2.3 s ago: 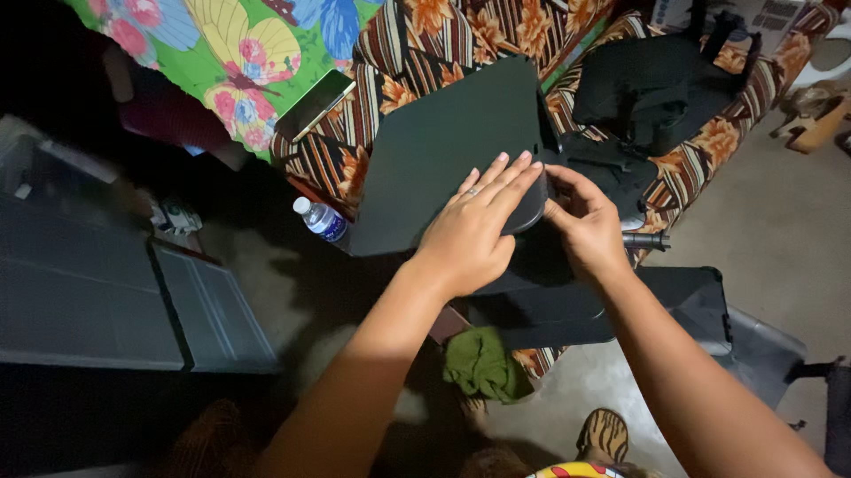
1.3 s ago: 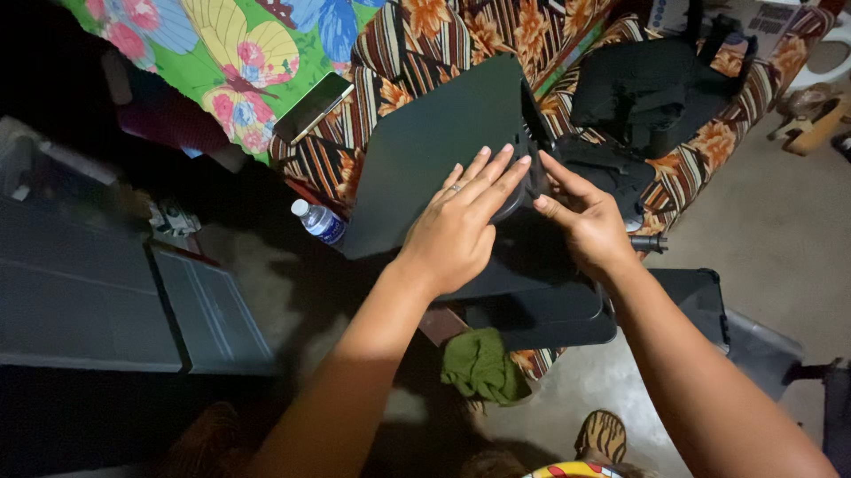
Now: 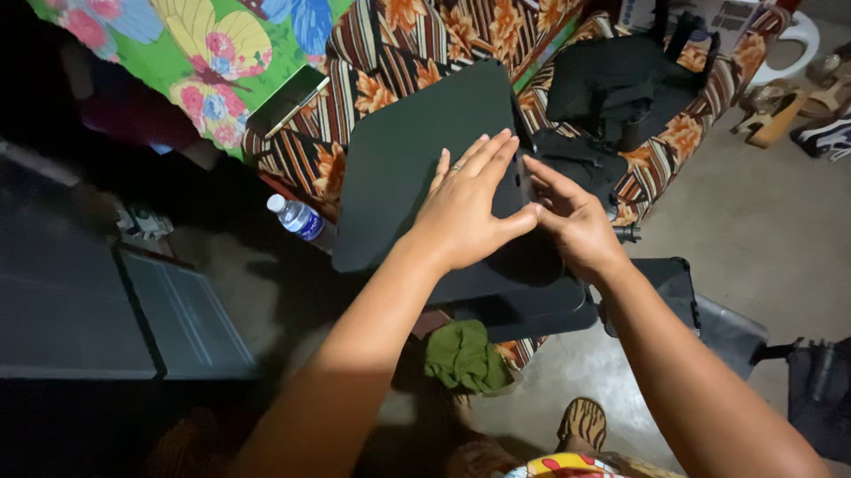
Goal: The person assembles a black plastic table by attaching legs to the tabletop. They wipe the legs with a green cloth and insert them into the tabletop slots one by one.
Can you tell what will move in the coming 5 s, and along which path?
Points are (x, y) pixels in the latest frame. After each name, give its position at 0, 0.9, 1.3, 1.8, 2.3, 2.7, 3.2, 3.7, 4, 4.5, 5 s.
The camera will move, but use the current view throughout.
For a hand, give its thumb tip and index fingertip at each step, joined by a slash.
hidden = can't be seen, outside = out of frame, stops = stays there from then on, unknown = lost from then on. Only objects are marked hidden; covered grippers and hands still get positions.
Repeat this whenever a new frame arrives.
black tiered plastic table: (449, 202) (447, 201) (478, 164) (461, 169) (450, 174) (444, 178) (410, 160) (449, 161) (449, 156) (466, 172) (475, 172)
left hand: (534, 216)/(510, 137) (450, 192)/(425, 157) (381, 231)/(360, 206) (423, 235)/(386, 201) (413, 232)/(390, 235) (406, 246)/(405, 246) (391, 245)/(383, 241) (419, 229)/(390, 242) (411, 186)/(363, 182) (474, 142)/(446, 118) (469, 168)/(441, 137)
right hand: (529, 209)/(528, 160) (525, 220)/(543, 199) (548, 161)/(555, 165) (524, 157)/(536, 162) (502, 176)/(528, 174) (501, 186)/(522, 181) (486, 183)/(492, 173) (513, 180)/(516, 177) (515, 171)/(518, 177) (538, 206)/(548, 203) (579, 150)/(573, 139)

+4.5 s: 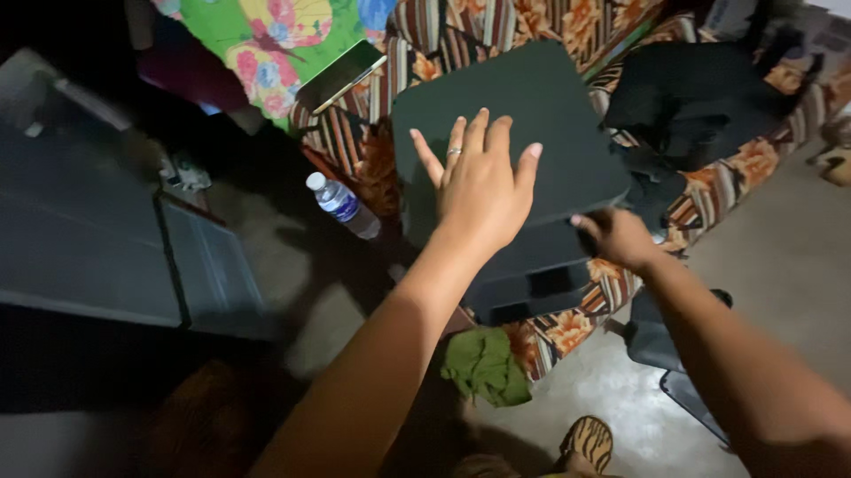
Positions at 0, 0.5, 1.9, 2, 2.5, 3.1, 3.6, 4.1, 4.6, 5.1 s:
black tiered plastic table: (512, 179) (526, 190) (368, 252) stops
square black plastic tray panel: (649, 183) (649, 183) (649, 183) (649, 183) (649, 183) (649, 183) (649, 183) (649, 183) (647, 177) (659, 158)
black plastic table leg: hidden hidden hidden hidden hidden (600, 191) (600, 191) (600, 191) (600, 191) (592, 171)
black panel with attached leg: hidden hidden hidden hidden hidden (585, 230) (585, 230) (575, 229) (585, 231) (618, 203)
left hand: (531, 151)/(503, 122) (519, 178)/(493, 140) (480, 170)/(456, 145) (482, 170)/(460, 146) (596, 197)/(577, 155) (758, 273)/(765, 248) (655, 245)/(639, 226) (597, 241)/(577, 247) (586, 233)/(581, 233) (590, 222)/(585, 221)
right hand: (578, 222)/(588, 220) (634, 170)/(628, 156) (678, 146)/(669, 138) (714, 189)/(701, 181) (743, 315)/(732, 304) (733, 296)/(717, 288) (691, 277)/(684, 273) (661, 267)/(661, 266) (674, 275)/(676, 271) (721, 244)/(723, 243)

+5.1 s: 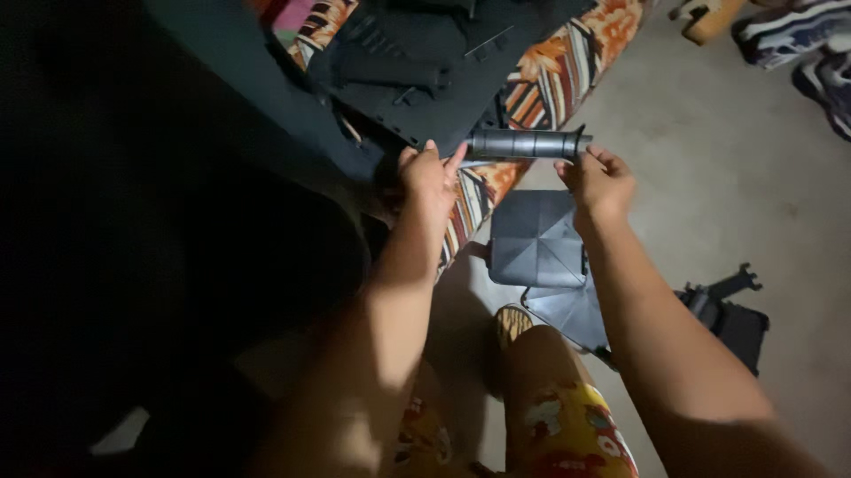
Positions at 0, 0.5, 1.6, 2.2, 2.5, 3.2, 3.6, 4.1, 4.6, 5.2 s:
square black plastic tray panel: (432, 46) (419, 80) outside outside outside outside outside outside outside outside
black plastic table leg: (446, 42) (446, 42) outside outside outside outside outside outside outside outside
black plastic table leg: (392, 73) (394, 100) outside outside outside outside outside outside outside outside
black panel with attached leg: (439, 119) hidden (536, 341) (536, 341) (536, 341) hidden hidden hidden hidden hidden
left hand: (433, 143)/(429, 141) (448, 179)/(444, 171) (674, 431)/(639, 366) outside outside outside outside outside outside outside
right hand: (586, 154)/(590, 151) (546, 121)/(523, 130) outside outside outside outside outside outside outside outside

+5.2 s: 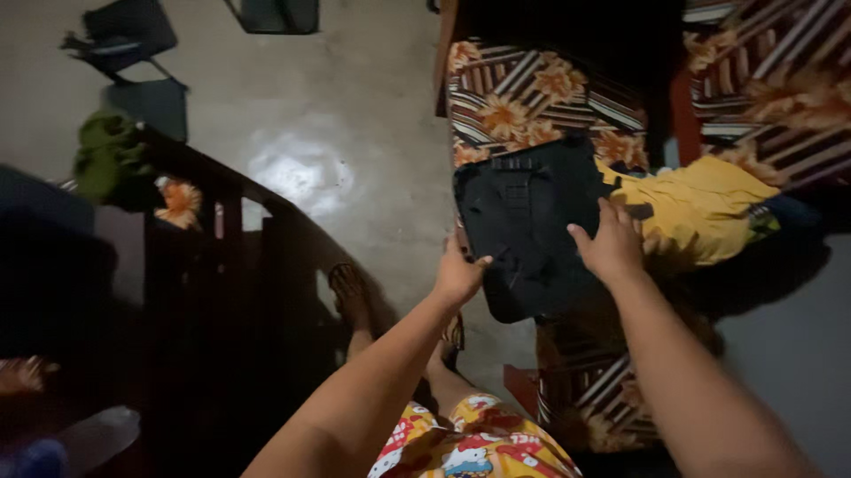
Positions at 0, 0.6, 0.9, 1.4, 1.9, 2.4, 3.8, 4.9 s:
black plastic table leg: (574, 212) (499, 182) (284, 232) outside outside outside outside outside
green cloth: (113, 159) (113, 159) (113, 159) (113, 159) (49, 216) outside outside outside
left hand: (487, 256)/(453, 224) (421, 210)/(411, 200) (275, 236)/(281, 224) outside outside outside outside outside
right hand: (575, 227)/(606, 202) (501, 219)/(521, 183) (300, 274)/(302, 227) (102, 264)/(86, 219) outside outside outside outside

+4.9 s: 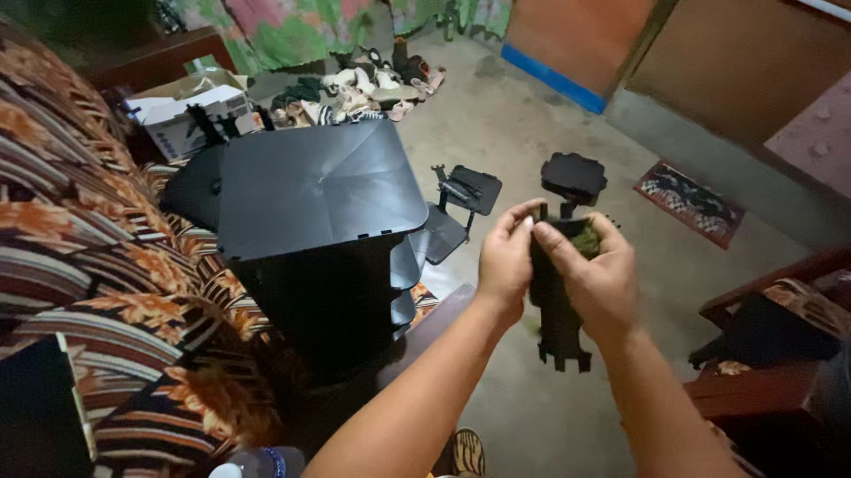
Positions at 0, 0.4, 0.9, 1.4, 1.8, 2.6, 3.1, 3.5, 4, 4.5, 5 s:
black plastic table leg: (561, 295) (599, 291) (605, 250) (626, 255) (610, 305) (639, 278) (632, 296) (633, 298) (635, 301) (651, 289) (648, 291)
green cloth: (582, 246) (632, 249) (646, 268) (660, 269) (649, 280) (678, 292) (671, 296) (667, 286) (723, 287) (696, 301) (699, 302)
left hand: (526, 217)/(537, 201) (582, 221)/(569, 213) (645, 272)/(605, 223) (650, 258)/(636, 234) (653, 271)/(659, 233) (658, 282)/(660, 259) (652, 283)/(652, 258) (654, 295)/(656, 263) (678, 264)/(675, 246) (680, 276)/(683, 259) (686, 274)/(671, 250)
right hand: (547, 227)/(551, 226) (602, 223)/(604, 235) (702, 244)/(679, 244) (707, 246)/(693, 230) (672, 225)/(670, 196) (683, 249)/(695, 231) (675, 246)/(708, 244) (689, 255)/(684, 241) (781, 243)/(740, 232) (714, 242)/(694, 247) (724, 253)/(727, 231)

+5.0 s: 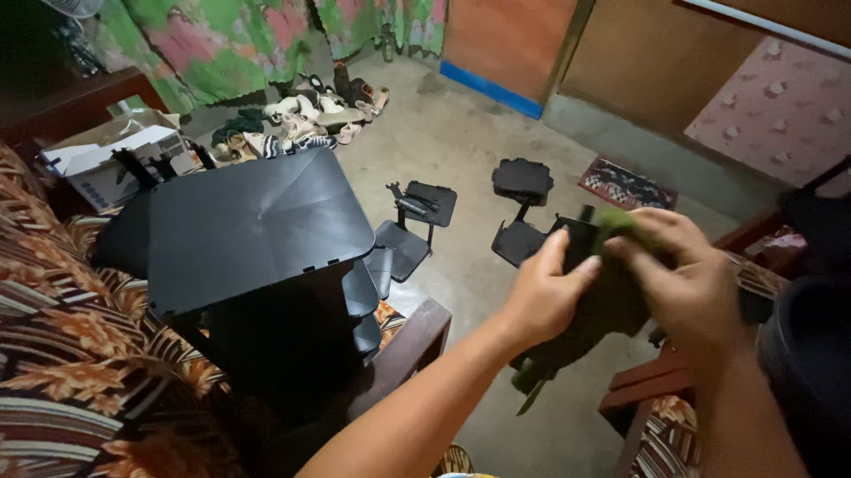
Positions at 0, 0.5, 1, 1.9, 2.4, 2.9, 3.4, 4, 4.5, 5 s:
black plastic table leg: (569, 285) (568, 282) (549, 258) (562, 277) (550, 253) (562, 229) (543, 214) (541, 216) (553, 217) (556, 224)
green cloth: (612, 289) (631, 273) (560, 252) (640, 290) (577, 302) (660, 256) (612, 297) (649, 289) (609, 296) (625, 287)
left hand: (597, 265)/(583, 243) (590, 236)/(597, 234) (520, 206)/(588, 207) (525, 214)/(545, 234) (534, 217)/(559, 227) (496, 196)/(519, 196) (476, 192)/(500, 187) (474, 194)/(499, 190) (492, 186)/(511, 179) (499, 197)/(520, 191)
right hand: (620, 243)/(621, 221) (667, 227)/(645, 209) (575, 249)/(566, 213) (678, 289)/(681, 255) (600, 261)/(606, 254) (743, 260)/(701, 226) (705, 258)/(702, 254) (737, 283)/(688, 249) (640, 264)/(621, 261) (645, 282)/(637, 270)

